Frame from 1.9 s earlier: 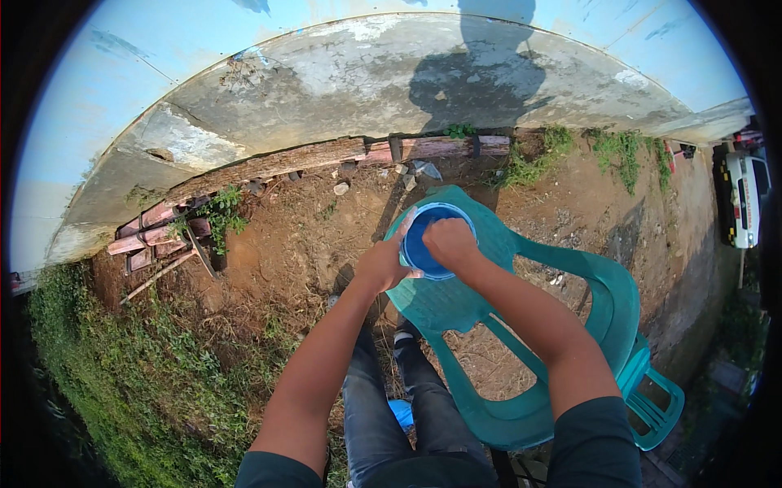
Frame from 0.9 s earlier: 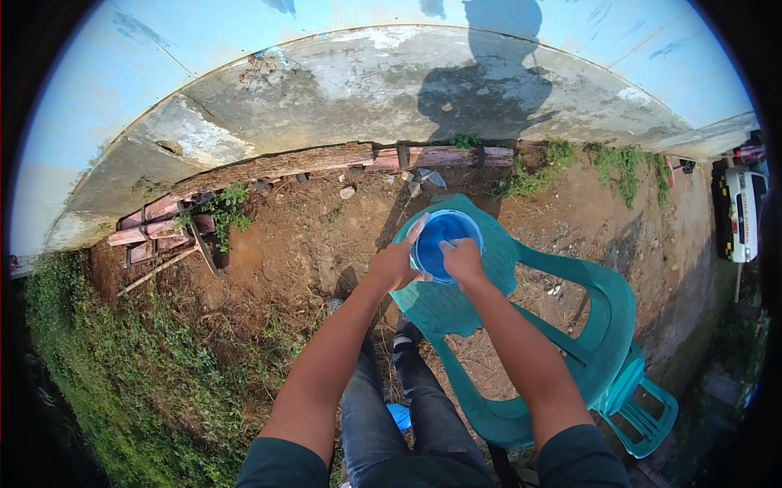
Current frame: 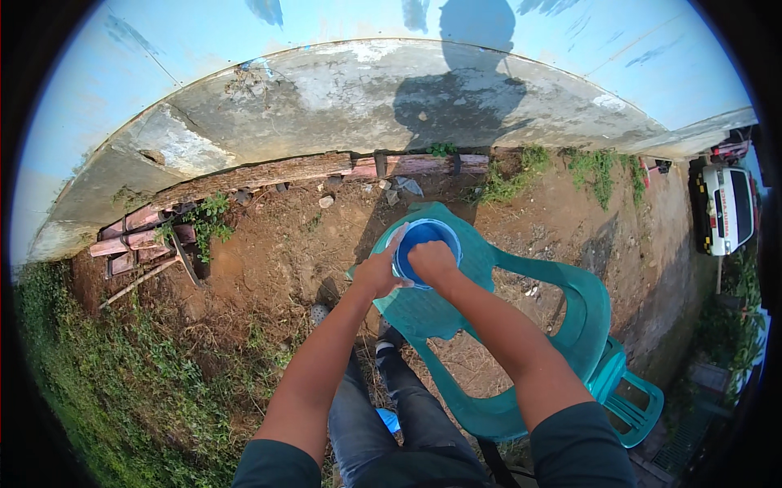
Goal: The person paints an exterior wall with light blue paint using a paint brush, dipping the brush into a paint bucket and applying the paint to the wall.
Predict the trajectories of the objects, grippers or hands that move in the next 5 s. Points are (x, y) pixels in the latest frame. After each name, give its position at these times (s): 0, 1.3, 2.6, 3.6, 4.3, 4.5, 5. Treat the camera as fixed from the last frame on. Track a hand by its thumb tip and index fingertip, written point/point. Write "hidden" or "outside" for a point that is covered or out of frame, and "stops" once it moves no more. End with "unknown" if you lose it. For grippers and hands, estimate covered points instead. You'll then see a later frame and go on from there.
right hand: (419, 261)/(422, 262) (428, 256)/(431, 258) (420, 244)/(420, 252) (425, 267)/(425, 261) (424, 257)/(429, 258) (433, 267)/(435, 269) (426, 247)/(421, 250)

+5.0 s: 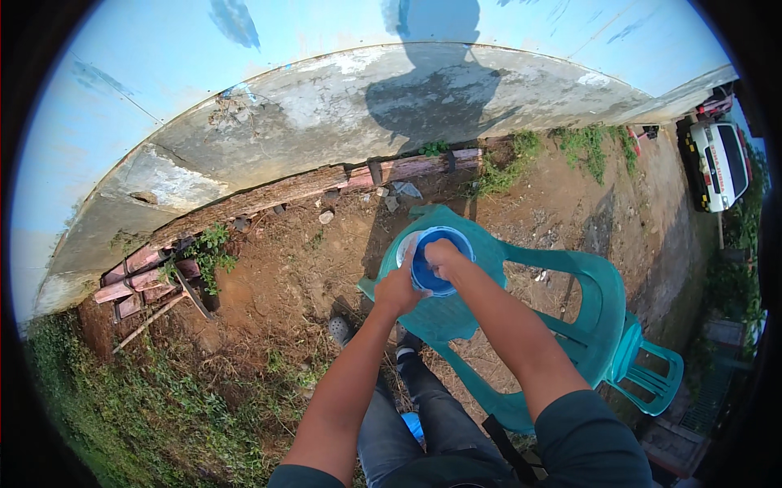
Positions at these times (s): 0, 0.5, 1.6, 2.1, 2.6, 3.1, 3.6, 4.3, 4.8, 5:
right hand: (427, 252)/(423, 255) (454, 262)/(456, 259) (455, 272)/(459, 266) (428, 246)/(428, 254) (431, 267)/(432, 267) (423, 271)/(425, 273) (429, 263)/(431, 265) (431, 258)/(434, 254) (417, 268)/(422, 264) (416, 257)/(422, 259)

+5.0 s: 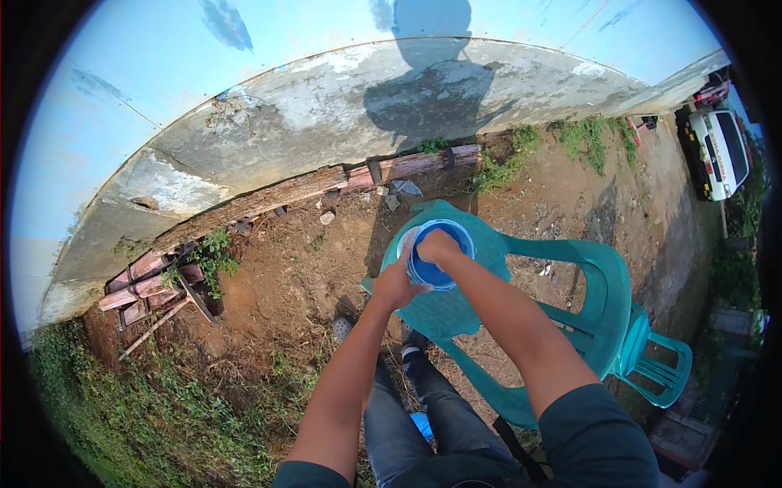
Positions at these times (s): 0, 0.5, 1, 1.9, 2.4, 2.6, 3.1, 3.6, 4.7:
white bucket of blue paint: (439, 255) (435, 254) (438, 256) (436, 252) (420, 263) (398, 250) (164, 269) (95, 220) (62, 224)
blue-handled paint brush: hidden (439, 258) (440, 243) (459, 248) (459, 251) (451, 214) (104, 216) hidden hidden
left hand: (428, 291)/(408, 236) (426, 292)/(408, 233) (427, 293)/(409, 235) (420, 272)/(401, 243) (390, 293)/(366, 251) (357, 290)/(329, 238) (136, 285)/(181, 218) (72, 293)/(82, 222) (58, 293)/(63, 228)
right hand: (423, 251)/(430, 253) (443, 262)/(451, 268) (437, 253)/(446, 255) (465, 246)/(473, 248) (446, 252)/(457, 233) (440, 224)/(446, 194) (89, 223)/(97, 151) unknown

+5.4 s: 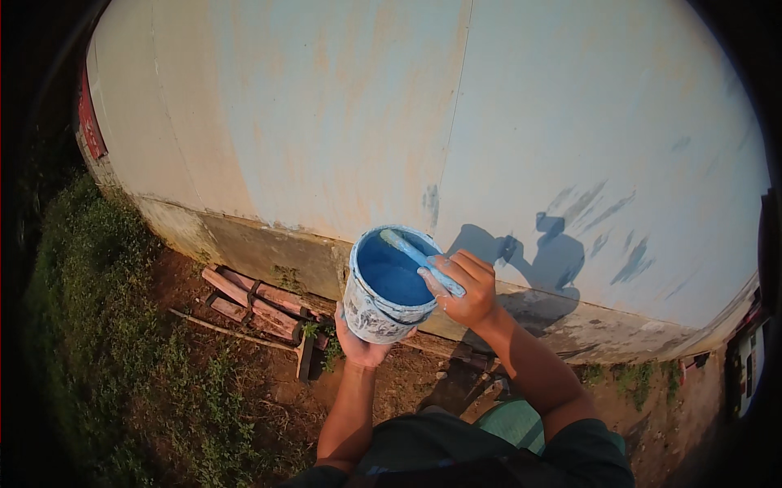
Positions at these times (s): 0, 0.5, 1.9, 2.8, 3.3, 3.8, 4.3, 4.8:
white bucket of blue paint: (392, 284) (404, 257) (351, 241) (346, 246) (340, 253) (330, 251) stops
blue-handled paint brush: (422, 260) (432, 224) (445, 99) (425, 196) (409, 148) (425, 71) (437, 142) (420, 239)
left hand: (336, 301)/(373, 279) (358, 277)/(391, 253) (310, 257)/(339, 239) (304, 262)/(333, 242) (300, 271)/(327, 251) (291, 268)/(316, 249) (288, 267)/(316, 247) (296, 266)/(324, 247)
right hand: (422, 275)/(430, 263) (436, 234)/(445, 224) (444, 127)/(435, 115) (435, 206)/(424, 193) (413, 167)/(407, 160) (428, 96)/(417, 85) (442, 160)/(435, 147) (421, 257)/(414, 249)

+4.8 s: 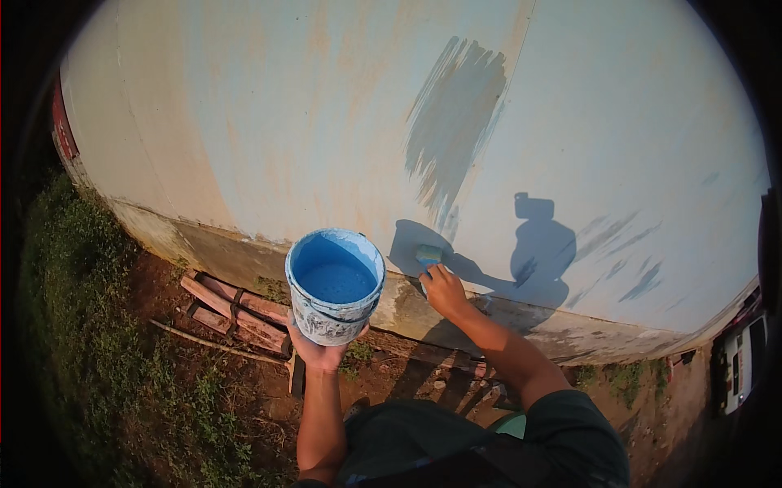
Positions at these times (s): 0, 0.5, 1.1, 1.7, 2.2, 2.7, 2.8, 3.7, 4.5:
white bucket of blue paint: (334, 285) (321, 295) (317, 287) (305, 291) (292, 297) (282, 315) (286, 315) (275, 322) (290, 314)
blue-handled paint brush: (429, 261) (455, 172) (481, 128) (428, 135) (369, 226) (360, 248) (370, 246) (364, 160) (338, 160)
left hand: (289, 309)/(322, 283) (278, 318)/(307, 294) (269, 305)/(303, 283) (258, 311)/(293, 288) (249, 319)/(278, 294) (239, 337)/(264, 313) (242, 335)/(268, 313) (239, 344)/(263, 319) (247, 334)/(271, 311)
right hand: (430, 281)/(422, 272) (451, 214)/(446, 194) (474, 171)/(470, 147) (424, 187)/(416, 163) (376, 240)/(369, 228) (373, 268)/(361, 254) (382, 268)/(368, 254) (368, 186)/(360, 176) (351, 181)/(336, 172)

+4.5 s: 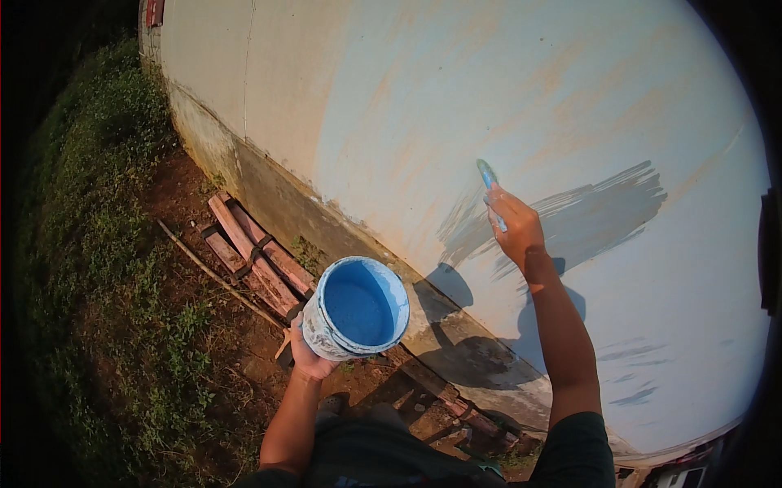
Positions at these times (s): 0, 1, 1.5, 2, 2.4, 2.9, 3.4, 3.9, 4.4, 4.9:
white bucket of blue paint: (357, 309) (438, 319) (460, 333) (432, 305) (418, 277) (409, 271) (404, 261) (420, 270) stops
blue-handled paint brush: (491, 189) (546, 326) (546, 321) (503, 280) (462, 254) (449, 244) (454, 238) (469, 241) (463, 243) (465, 249)
left hand: (299, 310)/(335, 295) (384, 318)/(422, 305) (405, 338)/(440, 318) (373, 298)/(406, 283) (360, 263)/(394, 251) (348, 258)/(381, 248) (354, 258)/(382, 247) (365, 260)/(395, 251) (363, 258)/(394, 249) (363, 265)/(400, 255)
right hand: (491, 215)/(486, 201) (551, 346)/(556, 328) (547, 338)/(552, 320) (503, 295)/(505, 272) (467, 271)/(473, 252) (455, 258)/(459, 243) (458, 254)/(463, 238) (473, 256)/(477, 240) (467, 255)/(471, 241) (469, 265)/(474, 247)

